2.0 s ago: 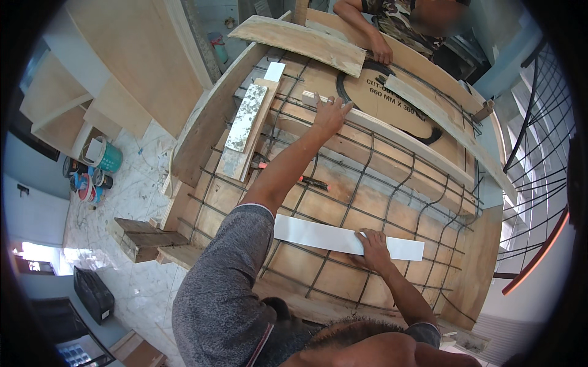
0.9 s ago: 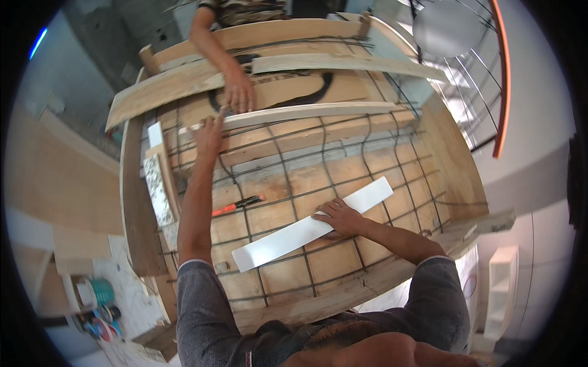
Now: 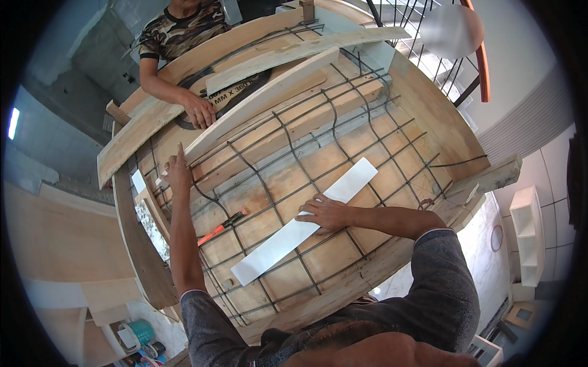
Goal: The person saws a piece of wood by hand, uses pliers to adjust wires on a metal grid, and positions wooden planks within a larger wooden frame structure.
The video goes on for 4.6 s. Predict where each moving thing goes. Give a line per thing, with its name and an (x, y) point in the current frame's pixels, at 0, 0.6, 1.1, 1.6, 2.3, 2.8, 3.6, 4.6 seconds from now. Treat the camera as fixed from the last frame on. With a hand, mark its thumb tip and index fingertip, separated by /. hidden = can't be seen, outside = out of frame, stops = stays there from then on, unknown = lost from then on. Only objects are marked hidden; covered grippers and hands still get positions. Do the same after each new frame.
pale plywood strip with one white face: (248, 108) (248, 115) (247, 116) (242, 123) (235, 123) (222, 113) (245, 248) (248, 285)
long weathered plywood plank: (303, 50) (303, 50) (303, 50) (303, 50) (303, 50) (303, 50) (303, 50) (223, 69)
left hand: (183, 165)/(181, 144) (182, 163)/(184, 144) (193, 162)/(185, 143) (202, 156)/(189, 139) (177, 167)/(173, 160) (143, 161)/(133, 152) (149, 335)/(136, 329) (170, 342)/(163, 322)
right hand: (317, 234)/(299, 218) (316, 234)/(298, 219) (318, 232)/(298, 217) (321, 229)/(305, 213) (319, 229)/(302, 213) (319, 233)/(302, 214) (322, 43)/(322, 43) (322, 44)/(321, 32)

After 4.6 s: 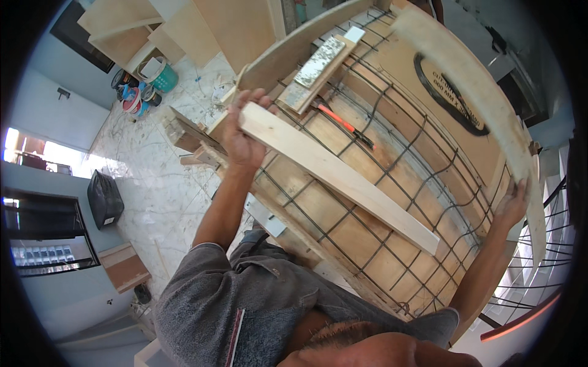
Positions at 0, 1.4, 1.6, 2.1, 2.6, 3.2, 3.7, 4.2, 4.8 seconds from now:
white laminated plank: hidden (379, 198) (377, 192) (427, 165) (156, 88) (180, 135) (188, 130) (200, 138) (216, 143)
pale plywood strip with one white face: (340, 176) (200, 128) (140, 151) (101, 207) hidden hidden hidden hidden (209, 143)
long weathered plywood plank: (487, 101) (358, 123) (245, 111) (104, 160) (87, 174) (113, 164) (123, 131) (157, 112) (196, 130)
left hand: (227, 107)/(249, 93) (151, 113)/(159, 92) (98, 152)/(100, 128) (76, 227)/(75, 216) (84, 245)/(85, 240) (91, 216)/(93, 215) (112, 153)/(112, 152) (151, 118)/(153, 116) (180, 121)/(184, 122)
right hand: (522, 181)/(527, 176) (396, 237)/(403, 205) (385, 220)/(392, 188) (440, 212)/(453, 183) (179, 167)/(191, 106) (176, 158)/(185, 137) (180, 152)/(193, 139) (191, 157)/(203, 147) (211, 158)/(220, 148)

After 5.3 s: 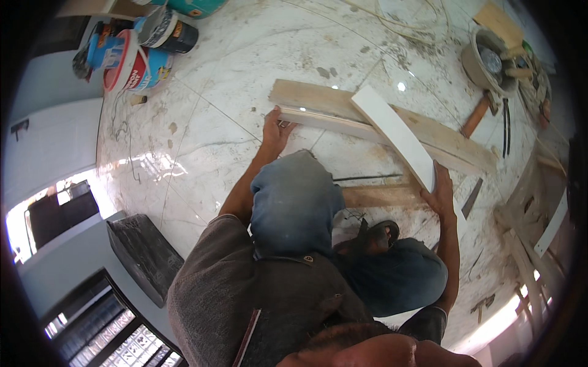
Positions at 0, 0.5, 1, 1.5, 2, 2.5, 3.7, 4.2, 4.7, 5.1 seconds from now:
white laminated plank: (410, 147) (447, 108) (505, 59) (477, 119) (433, 127) (430, 120) (409, 125) (404, 132) (442, 166) (473, 117)
pale plywood strip with one white face: (367, 133) (372, 89) hidden (342, 80) (359, 122) (378, 120) (374, 141) (362, 144) (361, 147) (361, 122)
left hand: (275, 108)/(282, 107) (231, 30)/outside unknown
right hand: (425, 190)/(437, 160) (480, 188)/(489, 144) (513, 184)/(541, 142) (461, 197)/(474, 146) (446, 195)/(462, 158) (455, 186)/(466, 149) (440, 177)/(445, 143) (434, 176)/(443, 141) (392, 166)/(413, 125) (437, 143)/(491, 88)

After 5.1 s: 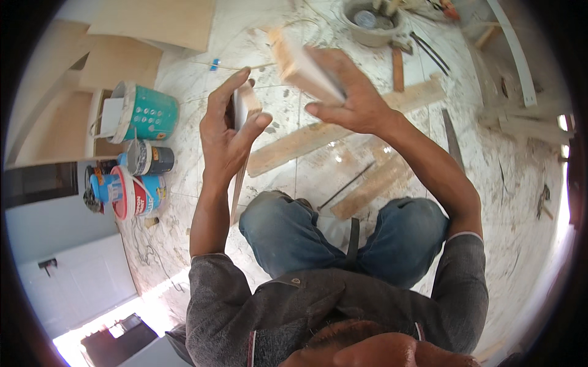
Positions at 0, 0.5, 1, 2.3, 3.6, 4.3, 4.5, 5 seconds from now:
white laminated plank: (314, 78) (247, 86) (230, 86) (353, 59) (368, 184) hidden hidden hidden
pale plywood strip with one white face: (243, 138) (206, 118) (208, 107) (334, 54) (363, 177) (342, 189) (329, 193) (328, 193)
left hand: (272, 116)/(245, 76) (212, 24)/(206, 4) outside (327, 127)/(301, 81) (328, 192)/(330, 178) (321, 199)/(322, 177) (305, 210)/(302, 185) (307, 207)/(303, 184)
right hand: (311, 113)/(306, 52) (235, 61)/(235, 16) (221, 33)/outside outside (423, 145)/(426, 138) (420, 184)/(417, 159) stops

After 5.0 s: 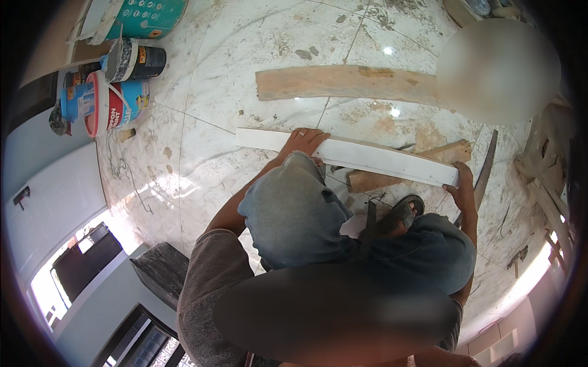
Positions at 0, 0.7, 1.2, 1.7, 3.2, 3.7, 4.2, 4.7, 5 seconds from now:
white laminated plank: hidden (380, 168) (379, 167) (375, 164) (387, 116) (375, 97) (365, 93) stops
pale plywood strip with one white face: (349, 153) (373, 156) (371, 156) (368, 152) (382, 105) (366, 87) stops
left hand: (319, 162)/(325, 133) (306, 142)/(313, 135) (309, 150)/(312, 139) (299, 165)/(309, 132) (311, 97)/(315, 87) (313, 80)/(313, 66) (242, 240)/(245, 236) (158, 37)/(185, 24) unknown
right hand: (447, 189)/(456, 164) (458, 172)/(464, 163) (461, 171)/(460, 168) (462, 170)/(460, 167) (473, 117)/(474, 111) (467, 98)/(470, 94) (459, 256)/(455, 237) (501, 354)/(502, 331) unknown

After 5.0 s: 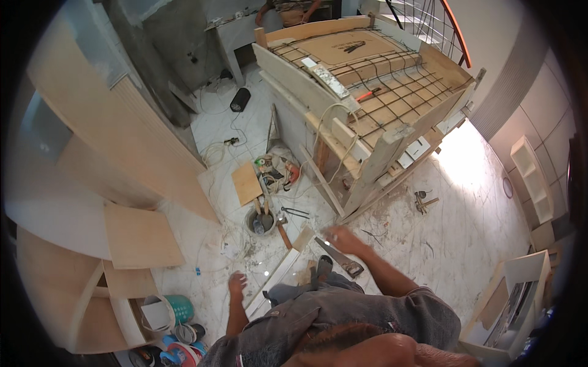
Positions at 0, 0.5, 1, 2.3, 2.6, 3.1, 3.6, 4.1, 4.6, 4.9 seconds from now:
thin white strip: (309, 62) (309, 62) (305, 63) (309, 99) (260, 231) (293, 276) (264, 293) (266, 295) (284, 283) (274, 258)
short wood boards with mottled white top: (331, 83) (331, 83) (336, 99) (322, 85) (261, 160) (278, 239) (284, 281) (320, 264) (316, 254) (316, 254)
left hand: (237, 274)/(238, 272) (278, 151)/(279, 151) (322, 83)/(332, 77) (290, 107)/(281, 86) (263, 194)/(250, 182) (286, 257)/(286, 258) (273, 301)/(277, 295) (274, 305)/(274, 302) (292, 295)/(289, 291) (271, 262)/(272, 257)
right hand: (327, 239)/(324, 231) (383, 127)/(385, 118) (386, 136)/(386, 130) (387, 132)/(386, 126) (386, 125)/(386, 119) (292, 265)/(297, 247) (292, 295)/(292, 295) (321, 274)/(328, 271) (312, 299)/(312, 287) (315, 289)/(310, 265)

